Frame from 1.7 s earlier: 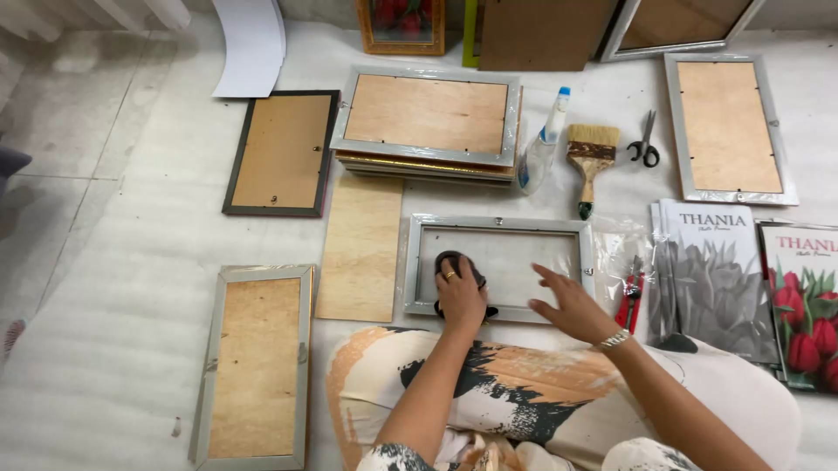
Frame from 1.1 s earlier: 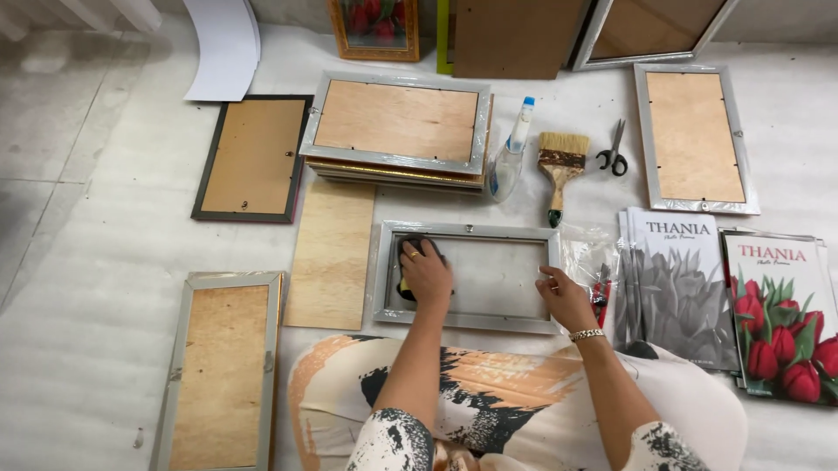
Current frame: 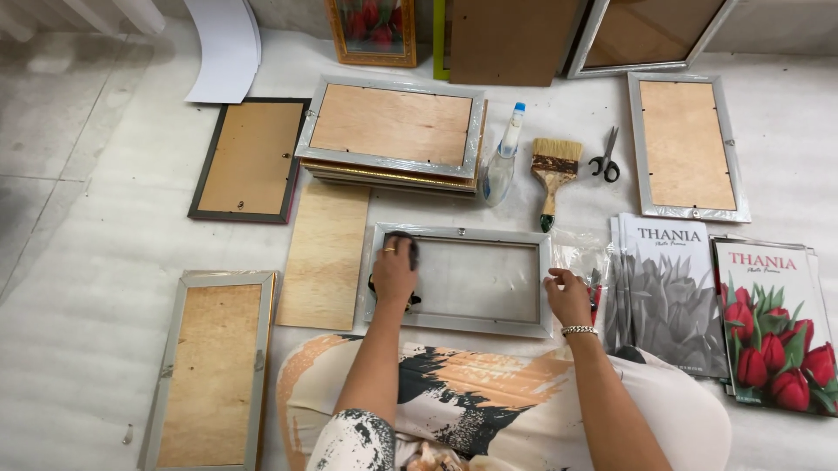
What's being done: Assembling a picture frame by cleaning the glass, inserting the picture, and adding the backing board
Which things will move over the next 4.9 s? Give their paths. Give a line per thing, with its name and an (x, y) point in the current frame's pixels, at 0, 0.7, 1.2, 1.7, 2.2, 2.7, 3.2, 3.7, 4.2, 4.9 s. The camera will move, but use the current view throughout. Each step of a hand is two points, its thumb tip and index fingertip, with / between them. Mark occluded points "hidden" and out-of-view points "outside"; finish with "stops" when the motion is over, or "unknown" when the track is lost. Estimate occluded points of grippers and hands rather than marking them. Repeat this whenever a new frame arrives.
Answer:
black and yellow cleaning cloth: (398, 262) (473, 273) (429, 274) (474, 289) (452, 287) (461, 293) (448, 292) (470, 296) (415, 296) (491, 308)
left hand: (411, 265)/(407, 242) (482, 282)/(495, 268) (435, 275)/(431, 252) (479, 280)/(483, 277) (462, 282)/(459, 278) (467, 287)/(468, 287) (449, 289)/(455, 285) (481, 287)/(482, 293) (425, 283)/(428, 288) (499, 304)/(501, 303)

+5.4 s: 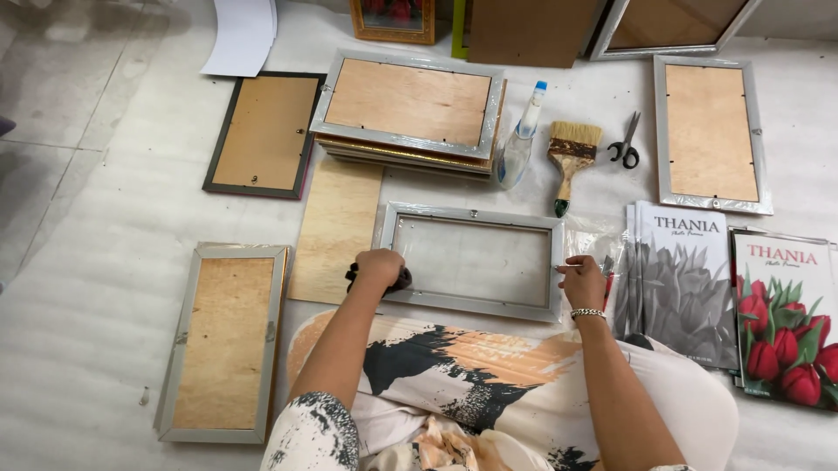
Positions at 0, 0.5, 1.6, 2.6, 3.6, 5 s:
black and yellow cleaning cloth: (385, 276) (511, 290) (463, 270) (529, 285) (414, 248) (462, 257)
left hand: (386, 280)/(391, 269) (516, 284)/(520, 289) (484, 253)/(483, 252) (524, 285)/(528, 271) (413, 241)/(410, 222) (459, 233)/(464, 252)

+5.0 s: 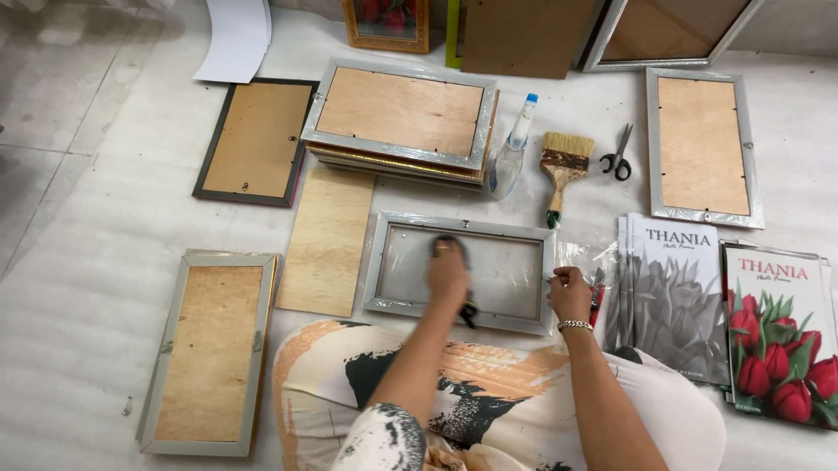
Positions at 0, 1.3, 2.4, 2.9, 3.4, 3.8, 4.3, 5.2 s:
black and yellow cleaning cloth: (452, 268) (515, 305) (450, 298) (458, 298) (447, 296) (435, 297) (470, 303) (446, 266)
left hand: (448, 244)/(454, 263) (525, 287)/(524, 291) (450, 286)/(455, 287) (457, 290)/(458, 291) (447, 292)/(457, 288) (435, 286)/(438, 291) (467, 300)/(483, 288) (444, 257)/(446, 253)

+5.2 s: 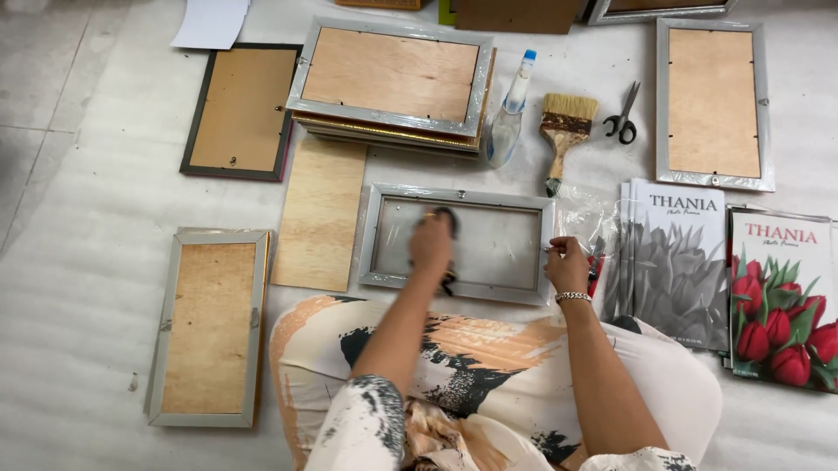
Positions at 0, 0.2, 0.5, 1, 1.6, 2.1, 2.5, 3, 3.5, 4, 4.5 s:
black and yellow cleaning cloth: (441, 238) (398, 234) (483, 234) (449, 237) (515, 267) (388, 260) (515, 278) (385, 270) (518, 287) (392, 269) (516, 277)
left hand: (439, 228)/(441, 224) (396, 218)/(391, 209) (491, 222)/(482, 217) (455, 224)/(458, 221) (530, 266)/(530, 261) (383, 244)/(384, 234) (532, 265)/(538, 259) (384, 254)/(387, 259) (526, 276)/(527, 276) (390, 258)/(396, 252) (524, 257)/(516, 250)

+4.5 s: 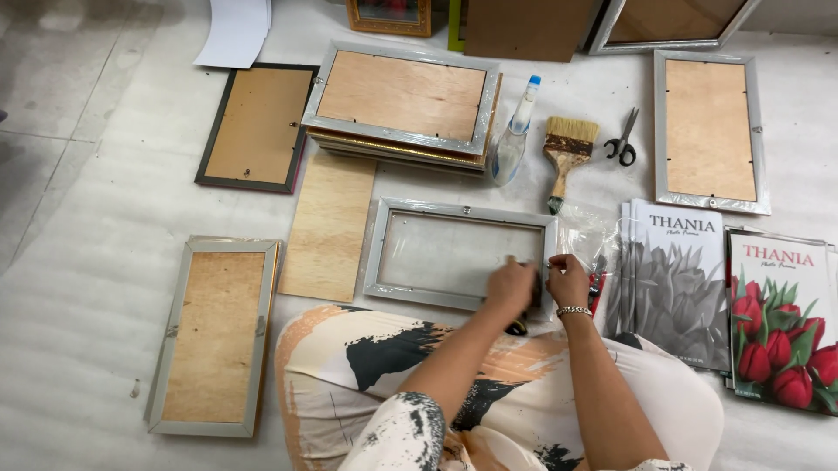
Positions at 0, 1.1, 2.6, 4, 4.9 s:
black and yellow cleaning cloth: (521, 290) (515, 270) (417, 246) (397, 256) (420, 238)
left hand: (530, 271)/(521, 264) (524, 258)/(522, 257) (416, 234)/(410, 225) (399, 249)/(402, 239) (421, 227)/(431, 214)

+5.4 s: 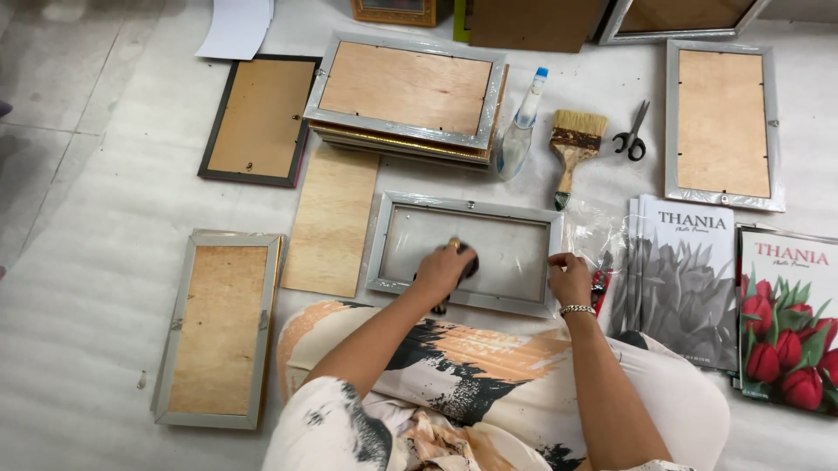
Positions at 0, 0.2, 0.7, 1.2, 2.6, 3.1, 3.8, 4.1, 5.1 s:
black and yellow cleaning cloth: (454, 267) (461, 236) (485, 252) (511, 292) (521, 290) (499, 269) (475, 266) (448, 262) (413, 246)
left hand: (457, 265)/(474, 253) (465, 231)/(470, 212) (488, 249)/(501, 237) (504, 286)/(522, 278) (517, 290)/(528, 290) (499, 269)/(512, 264) (470, 264)/(490, 256) (445, 258)/(469, 247) (410, 236)/(418, 230)

